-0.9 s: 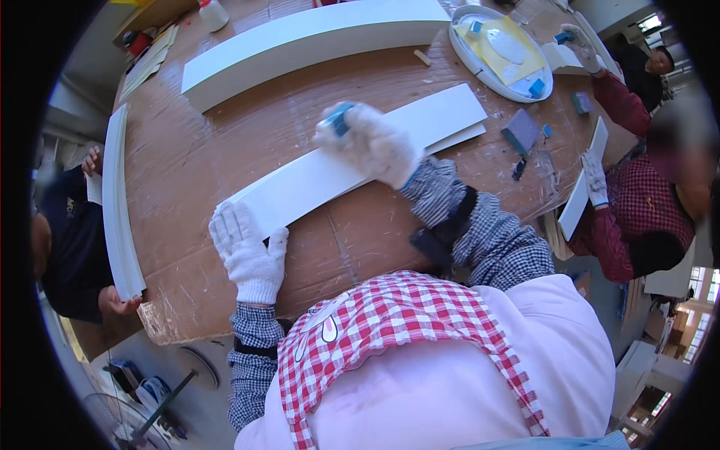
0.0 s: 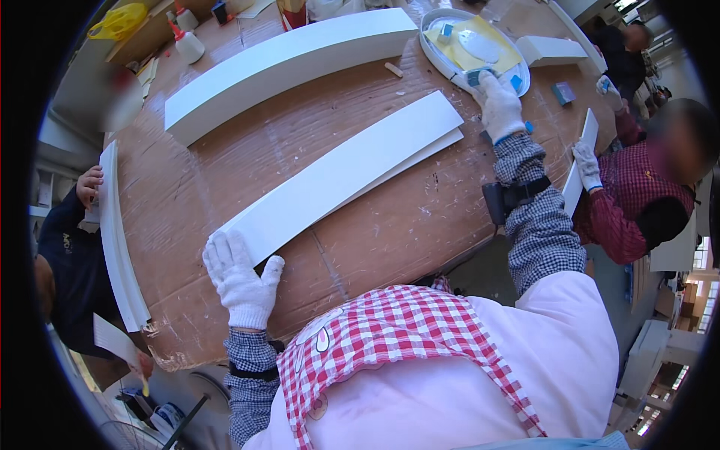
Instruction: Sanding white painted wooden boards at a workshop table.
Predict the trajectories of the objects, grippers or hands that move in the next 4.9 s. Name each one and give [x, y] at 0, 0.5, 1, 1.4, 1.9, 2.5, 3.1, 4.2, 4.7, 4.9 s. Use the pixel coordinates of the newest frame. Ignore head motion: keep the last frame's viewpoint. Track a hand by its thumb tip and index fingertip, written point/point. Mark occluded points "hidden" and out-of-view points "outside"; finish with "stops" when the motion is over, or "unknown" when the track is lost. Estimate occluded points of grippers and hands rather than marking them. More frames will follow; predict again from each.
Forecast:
long white painted board: [335, 171] [323, 189] [156, 155] [153, 197] [155, 207] stops
small blue sponge block: [477, 78] [462, 101] [389, 139] [362, 151] [283, 273] [241, 282] [254, 288] [227, 306] [245, 255] [242, 252]
purple-gray sanding sponge: [499, 132] [499, 132] [499, 132] [499, 132] [499, 132] [504, 121] [265, 197] [365, 157] [277, 206] [461, 111]
left hand: [270, 260]/[226, 229] [288, 246]/[260, 205] [190, 252]/[147, 244] [178, 243]/[152, 248] [304, 259]/[279, 236] [248, 274]/[225, 263] [260, 287]/[233, 270] [241, 289]/[215, 277] [253, 249]/[232, 233] [254, 246]/[232, 231]
right hand: [481, 71]/[474, 68] [473, 99]/[461, 91] [407, 137]/[382, 120] [380, 142]/[352, 136] [298, 255]/[289, 248] [491, 126]/[512, 109] [280, 222]/[263, 199] [373, 181]/[360, 154] [286, 236]/[268, 214] [455, 123]/[462, 97]

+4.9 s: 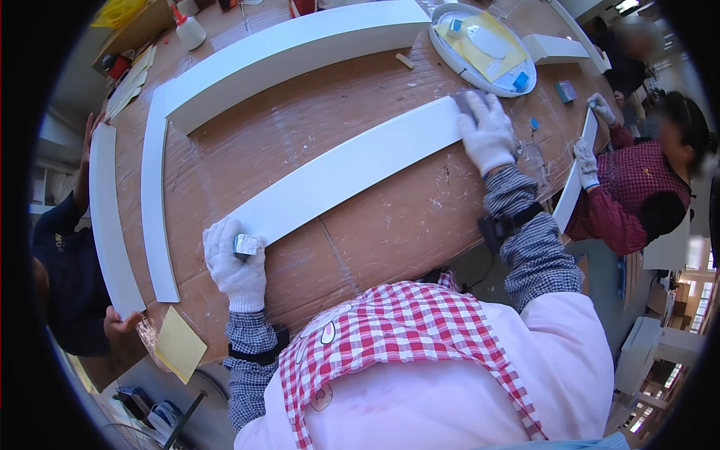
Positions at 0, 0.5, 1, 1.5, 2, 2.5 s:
small blue sponge block: [245, 244] [245, 240] [375, 236] [468, 81] [461, 81] [456, 77]
purple-gray sanding sponge: [468, 106] [503, 113] [494, 128] stops
left hand: [258, 238]/[235, 223] [262, 240]/[242, 219] [398, 231]/[387, 182] [286, 241]/[253, 201] stops
right hand: [461, 117]/[469, 92] [486, 126]/[498, 103] [378, 224]/[361, 223] [468, 78]/[470, 67] [458, 84]/[460, 71] [454, 80]/[457, 70]

